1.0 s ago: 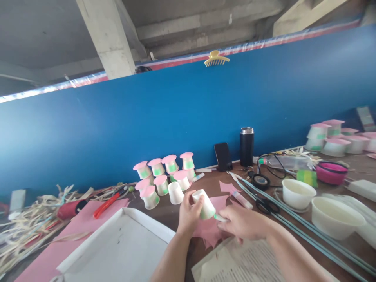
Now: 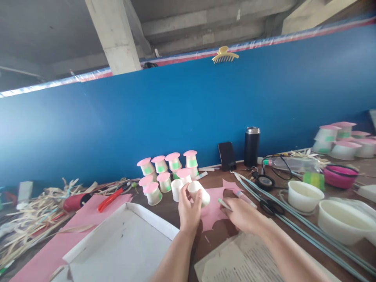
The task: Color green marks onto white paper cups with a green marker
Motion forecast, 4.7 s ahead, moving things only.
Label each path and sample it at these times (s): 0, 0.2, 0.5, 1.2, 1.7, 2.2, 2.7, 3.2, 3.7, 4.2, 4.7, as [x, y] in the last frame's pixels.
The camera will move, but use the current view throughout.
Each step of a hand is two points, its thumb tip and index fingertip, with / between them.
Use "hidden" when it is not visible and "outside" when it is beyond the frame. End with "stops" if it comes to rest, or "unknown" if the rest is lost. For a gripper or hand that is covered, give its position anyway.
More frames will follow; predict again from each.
white paper cup: [199, 194] [195, 192] [193, 189] [209, 197] [214, 202] [217, 205] stops
white and green marker: [224, 204] [225, 204] [221, 209] [242, 192] [240, 188] stops
jagged pink paper scrap: [213, 206] [212, 208] [211, 208] [235, 206] stops
left hand: [199, 191]/[190, 184] [195, 189]/[185, 182] [193, 189]/[182, 181] [209, 196]/[200, 184] [216, 204]/[208, 189] [219, 206]/[210, 191] [220, 208]/[212, 192] stops
right hand: [223, 206]/[226, 214] [222, 207]/[225, 213] [223, 218]/[220, 213] [238, 176]/[233, 185] [234, 179]/[235, 192] [234, 180]/[236, 193] [235, 179]/[236, 191] [236, 179]/[236, 187] [235, 180]/[235, 189] stops

